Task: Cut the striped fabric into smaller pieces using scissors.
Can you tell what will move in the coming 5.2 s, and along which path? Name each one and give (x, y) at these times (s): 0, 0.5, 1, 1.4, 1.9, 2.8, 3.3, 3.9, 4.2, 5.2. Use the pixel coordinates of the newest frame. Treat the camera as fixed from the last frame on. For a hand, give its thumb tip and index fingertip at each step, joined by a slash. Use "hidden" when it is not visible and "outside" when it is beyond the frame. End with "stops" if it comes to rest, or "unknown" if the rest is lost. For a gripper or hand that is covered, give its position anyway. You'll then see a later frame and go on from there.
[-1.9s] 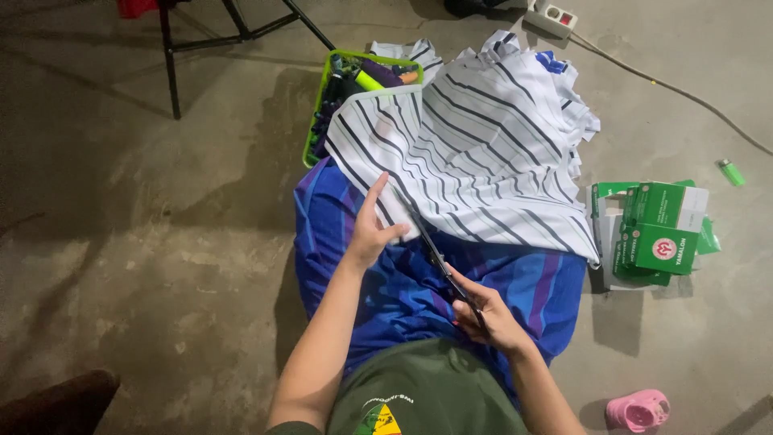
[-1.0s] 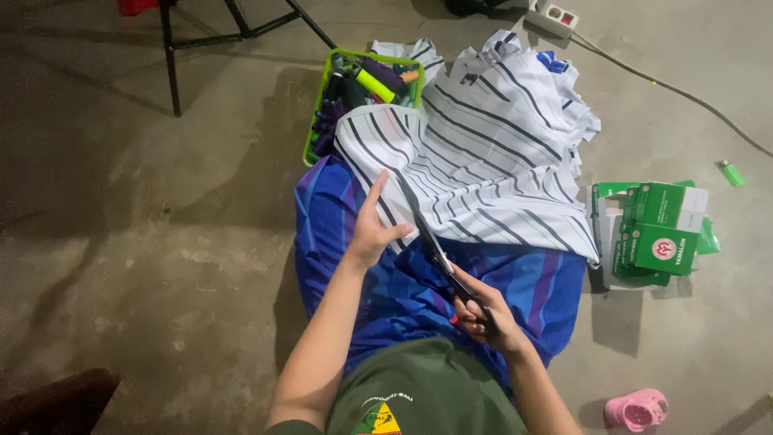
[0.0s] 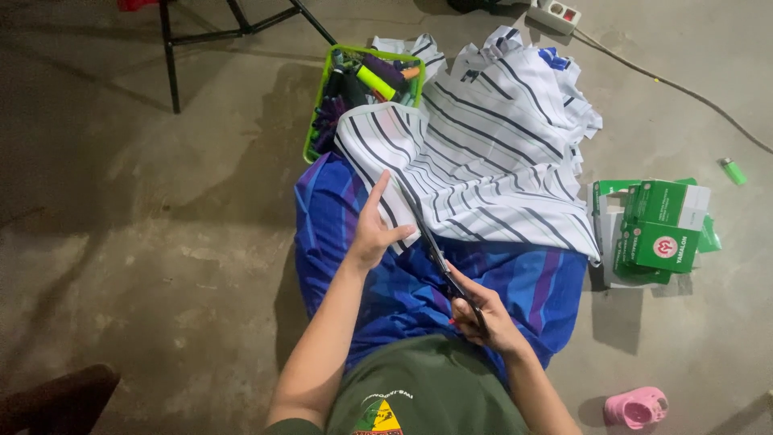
large black scissors: (440, 259) (444, 279) (552, 231) (470, 233) (478, 233) (506, 243) (513, 237) (523, 266) (540, 256) (646, 260)
large white striped fabric: (471, 187) (465, 191) (474, 197) (481, 201) (482, 201) (497, 216) (486, 226) (452, 258) (458, 249) (535, 192)
left hand: (416, 230)/(385, 172) (354, 189)/(356, 172) (420, 246)/(436, 247) (454, 298)/(468, 222) (456, 285)/(453, 248) (458, 264)/(462, 262) (466, 279)/(448, 292) (381, 297)/(372, 305) (387, 240)/(377, 242) (406, 209)/(422, 203)
right hand: (457, 301)/(444, 266) (474, 330)/(461, 284) (506, 284)/(553, 242) (446, 272)/(468, 239) (453, 273)/(481, 240) (498, 292)/(524, 251) (491, 286)/(516, 251) (508, 288)/(514, 253) (534, 286)/(540, 241) (618, 296)/(654, 277)

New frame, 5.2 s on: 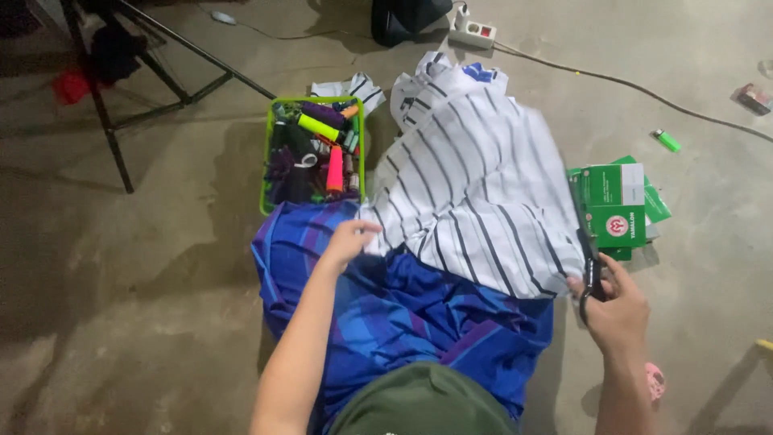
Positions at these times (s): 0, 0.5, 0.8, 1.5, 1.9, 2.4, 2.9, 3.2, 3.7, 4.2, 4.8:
large black scissors: (585, 242) (594, 222) (489, 267) (430, 283) (426, 285) (420, 281) stops
left hand: (367, 239)/(381, 230) (377, 211)/(378, 185) (378, 197)/(379, 178) (389, 220)/(382, 187) (391, 228)/(379, 189) (397, 232)/(382, 190) (398, 237)/(384, 193) (397, 235)/(384, 193) (393, 226)/(383, 186) (400, 240)/(386, 188) (397, 243)/(385, 189)
right hand: (568, 281)/(596, 255) (558, 272)/(597, 240) (497, 311)/(495, 272) (448, 325)/(438, 293) (440, 325)/(431, 294) (425, 322)/(425, 289) (423, 322)/(425, 288) (420, 323)/(424, 288) (424, 325)/(425, 294) (422, 320)/(422, 291) (419, 321)/(422, 291)

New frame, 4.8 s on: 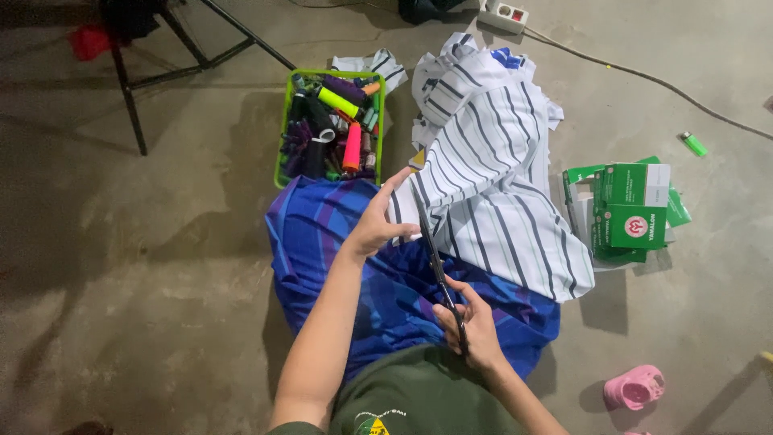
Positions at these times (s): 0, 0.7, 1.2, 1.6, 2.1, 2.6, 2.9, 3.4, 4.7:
left hand: (420, 228)/(411, 171) (412, 206)/(407, 167) (421, 224)/(413, 166) (421, 229)/(411, 168) (419, 238)/(409, 172) (409, 205)/(410, 175) (415, 222)/(409, 167) (416, 225)/(405, 165) (402, 202)/(406, 173)

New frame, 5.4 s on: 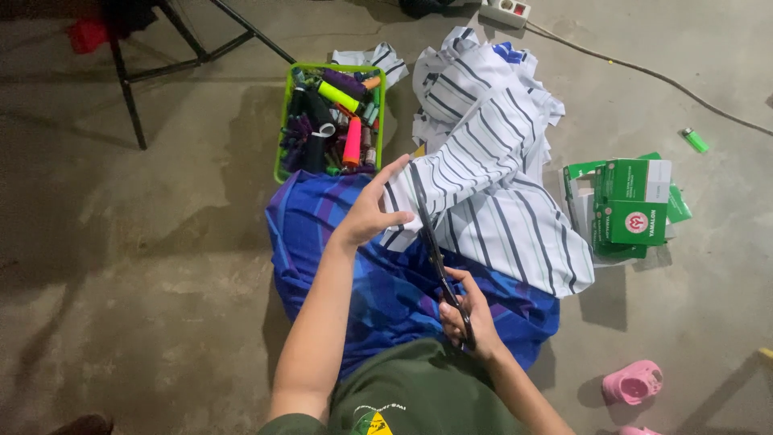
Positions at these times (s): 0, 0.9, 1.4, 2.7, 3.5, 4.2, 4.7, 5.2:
left hand: (416, 214)/(409, 158) (422, 230)/(410, 158) (407, 198)/(409, 164) (420, 223)/(407, 154) (419, 211)/(410, 153) (422, 214)/(401, 151) (404, 196)/(408, 160) (416, 211)/(407, 157)

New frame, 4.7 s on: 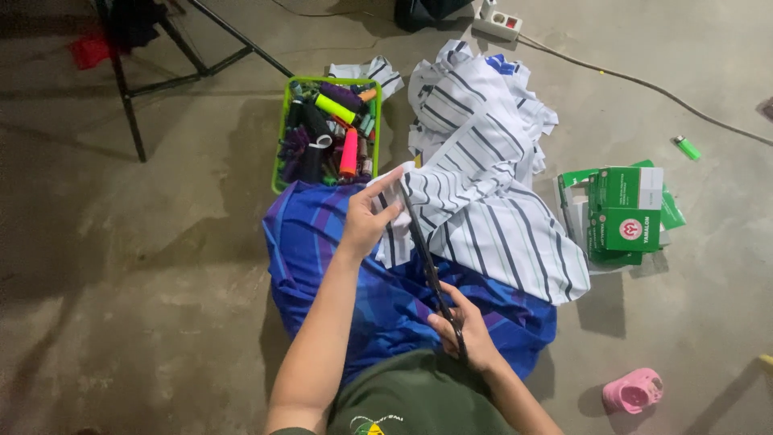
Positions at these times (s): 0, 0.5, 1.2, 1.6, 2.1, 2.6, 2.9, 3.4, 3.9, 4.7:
left hand: (401, 205)/(404, 170) (413, 220)/(403, 168) (403, 199)/(403, 171) (405, 212)/(403, 169) (401, 196)/(405, 195) (392, 198)/(398, 206) (402, 202)/(408, 193) (400, 201)/(408, 204) (403, 202)/(412, 201) (401, 207)/(406, 204)

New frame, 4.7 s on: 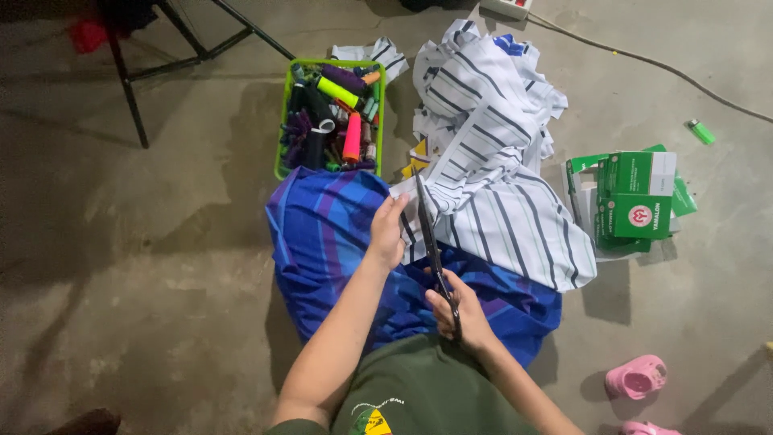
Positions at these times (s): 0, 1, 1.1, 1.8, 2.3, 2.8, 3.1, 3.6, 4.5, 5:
large black scissors: (432, 251) (430, 251) (430, 251) (455, 257) (463, 262) stops
narrow striped fabric strip: hidden hidden hidden (400, 219) (434, 238) (455, 283) (456, 278) (512, 271) (486, 290) (430, 241)
left hand: (404, 194)/(409, 191) (404, 201)/(412, 196) (406, 201)/(412, 197) (403, 217)/(402, 220) (445, 241)/(442, 243) (466, 338)/(455, 289) (467, 320)/(459, 268) (452, 316)/(456, 323) (479, 292)/(492, 300) (410, 175)/(435, 177)
right hand: (426, 292)/(424, 271) (425, 293)/(422, 275) (424, 294)/(422, 276) (448, 310)/(461, 267) (469, 267)/(474, 252) (424, 285)/(426, 295) (440, 280)/(449, 291) (528, 270)/(528, 280) (458, 304)/(469, 294) (431, 316)/(430, 329)

